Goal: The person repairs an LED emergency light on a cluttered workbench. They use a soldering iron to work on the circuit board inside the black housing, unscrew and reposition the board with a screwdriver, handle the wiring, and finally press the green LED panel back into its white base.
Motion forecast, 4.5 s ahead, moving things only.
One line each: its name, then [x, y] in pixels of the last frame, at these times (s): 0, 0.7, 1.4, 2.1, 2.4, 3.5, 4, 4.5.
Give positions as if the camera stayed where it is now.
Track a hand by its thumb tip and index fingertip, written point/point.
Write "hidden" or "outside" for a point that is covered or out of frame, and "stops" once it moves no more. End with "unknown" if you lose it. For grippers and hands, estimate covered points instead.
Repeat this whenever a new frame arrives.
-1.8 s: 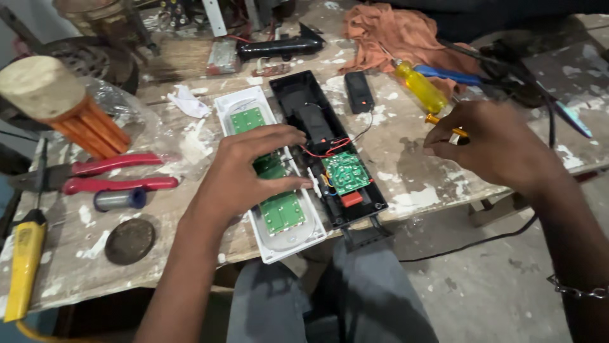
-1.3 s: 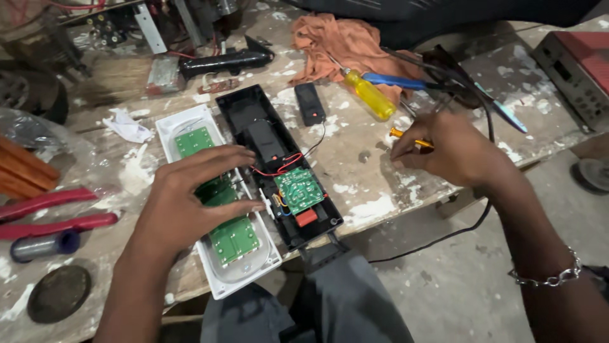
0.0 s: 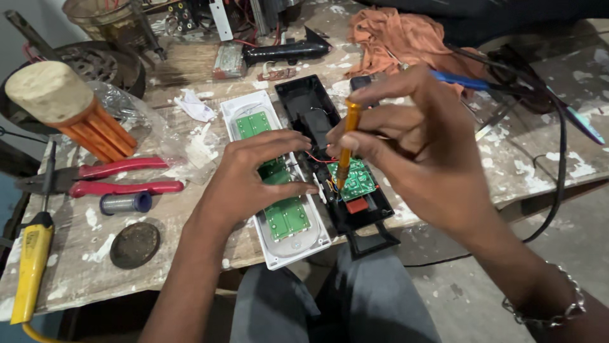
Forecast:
small orange screwdriver: [347, 145] [270, 125] [179, 103] [64, 62] [130, 108] [214, 153] [218, 168] [247, 177]
left hand: [311, 192]/[308, 144] [261, 187]/[257, 127] [202, 181]/[198, 111] [152, 175]/[147, 92] [175, 185]/[171, 111] [216, 204]/[217, 145] [217, 205]/[218, 150] [231, 206]/[230, 156]
right hand: [350, 137]/[361, 99] [274, 110]/[287, 70] [175, 92]/[203, 24] [67, 109]/[71, 0] [132, 139]/[148, 73] [213, 175]/[229, 135] [207, 199]/[229, 141] [252, 189]/[261, 155]

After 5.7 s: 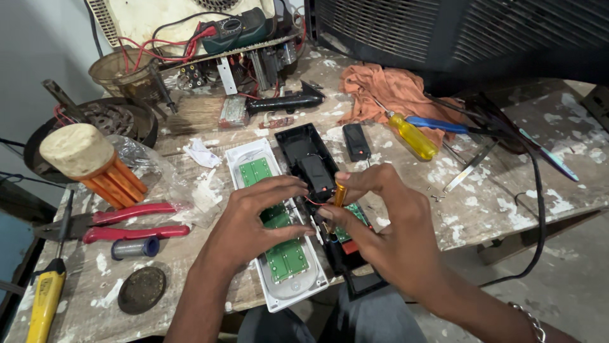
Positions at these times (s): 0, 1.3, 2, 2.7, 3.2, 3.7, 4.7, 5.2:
small orange screwdriver: [338, 198] [319, 206] [312, 199] [309, 203] [301, 208] [296, 207] [300, 197] [289, 201]
left hand: [308, 235]/[304, 191] [295, 232]/[296, 190] [288, 232]/[289, 190] [287, 232]/[287, 191] [285, 233]/[283, 191] [283, 232]/[280, 190] [279, 233]/[278, 189] [278, 231]/[274, 189]
right hand: [324, 214]/[345, 180] [310, 227]/[320, 182] [298, 234]/[312, 172] [299, 228]/[317, 180] [304, 221]/[303, 189] [294, 221]/[297, 188] [287, 214]/[304, 171] [286, 217]/[290, 181]

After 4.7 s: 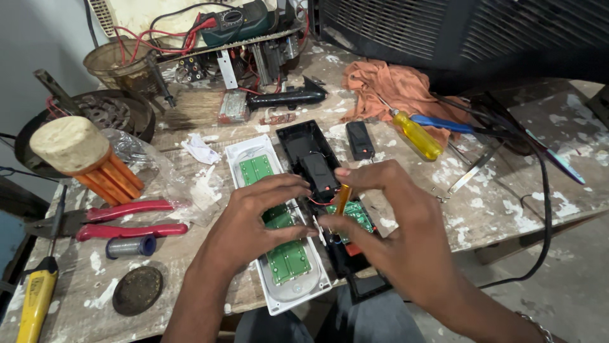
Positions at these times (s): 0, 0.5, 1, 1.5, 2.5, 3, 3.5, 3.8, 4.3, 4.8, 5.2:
small orange screwdriver: [342, 203] [331, 207] [333, 207] [340, 204] [348, 229] [344, 230] [346, 224] [398, 189] [438, 195] [440, 187] [418, 171]
left hand: [309, 238]/[307, 192] [309, 235]/[304, 192] [306, 235]/[303, 190] [308, 236]/[305, 193] [306, 235]/[302, 191] [305, 235]/[302, 191] [305, 236]/[300, 190] [302, 236]/[298, 192] [298, 238]/[294, 192] [291, 237]/[287, 190] [293, 234]/[288, 188]
right hand: [327, 220]/[347, 176] [327, 223]/[334, 187] [334, 220]/[339, 190] [336, 212]/[346, 182] [329, 250]/[340, 234] [328, 246]/[336, 232] [332, 234]/[332, 221] [378, 199]/[381, 188] [421, 206]/[418, 189] [422, 199]/[423, 184] [414, 179]/[407, 167]

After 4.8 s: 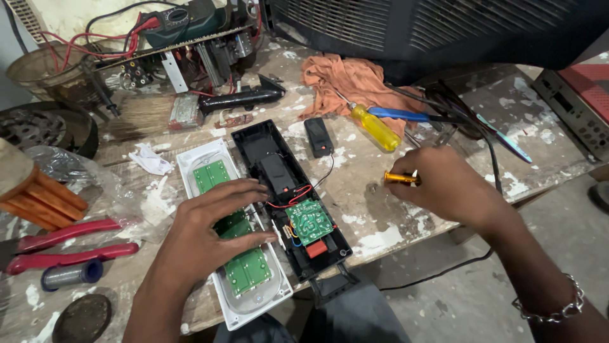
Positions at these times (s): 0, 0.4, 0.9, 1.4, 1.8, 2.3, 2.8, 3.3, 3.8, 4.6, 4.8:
small orange screwdriver: [405, 179] [383, 168] [347, 174] [332, 177] [337, 177] [324, 172] [328, 171] [322, 163] [329, 167] [319, 158] [317, 160]
left hand: [269, 239]/[261, 194] [270, 237]/[262, 192] [270, 236]/[262, 192] [269, 236]/[263, 192] [271, 236]/[265, 192] [265, 234]/[258, 191] [263, 232]/[256, 188] [261, 229]/[253, 184] [260, 228]/[252, 183] stops
right hand: [390, 192]/[390, 178] [380, 176]/[373, 164] [350, 165]/[353, 135] [336, 172]/[342, 149] [342, 173]/[347, 148] [317, 186]/[335, 149] [328, 184]/[340, 149] [319, 174]/[334, 136] [325, 170]/[345, 142] [312, 170]/[328, 130] [310, 170]/[334, 135]

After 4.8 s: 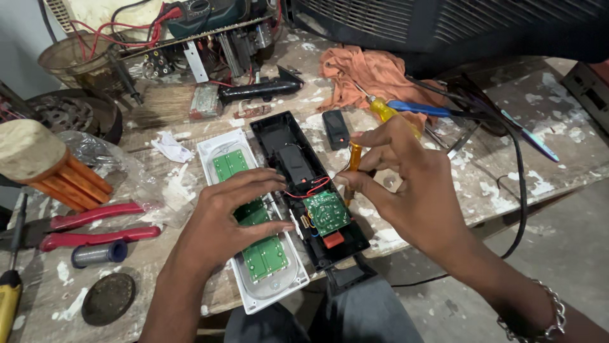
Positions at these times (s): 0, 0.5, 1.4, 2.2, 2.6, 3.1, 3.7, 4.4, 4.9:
small orange screwdriver: [352, 171] [365, 178] [358, 176] [355, 173] [338, 177] [349, 172] [350, 166] [352, 171] [353, 171]
right hand: [344, 179]/[370, 147] [367, 181]/[382, 157] [356, 188]/[365, 151] [353, 182]/[367, 152] [335, 197]/[339, 156] [352, 184]/[361, 150] [339, 178]/[360, 141] [358, 183]/[367, 146] [358, 179]/[372, 152]

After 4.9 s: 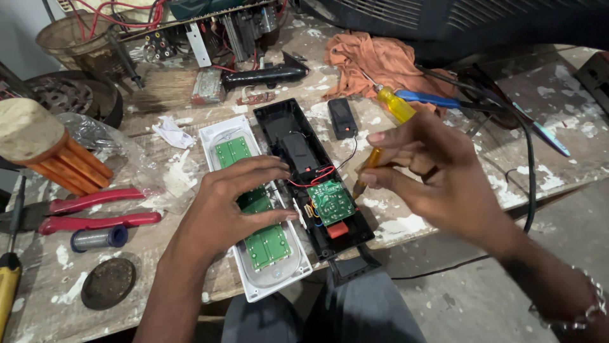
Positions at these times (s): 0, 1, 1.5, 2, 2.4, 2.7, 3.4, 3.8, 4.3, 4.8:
small orange screwdriver: [368, 169] [364, 170] [348, 170] [344, 166] [347, 168] [348, 168] [355, 163] stops
left hand: [291, 218]/[286, 174] [289, 218]/[285, 173] [293, 204]/[289, 154] [344, 166]/[343, 137] [348, 145]/[353, 126] [349, 145]/[355, 126] [359, 137]/[370, 118] [361, 143]/[372, 124] [350, 139]/[367, 123] [355, 143]/[368, 124]
right hand: [373, 176]/[388, 151] [364, 179]/[376, 150] [353, 182]/[342, 148] [349, 186]/[347, 143] [343, 185]/[354, 165] [342, 179]/[351, 160] [352, 182]/[353, 153] [351, 173]/[340, 151] [347, 175]/[347, 165] [345, 180]/[348, 169]

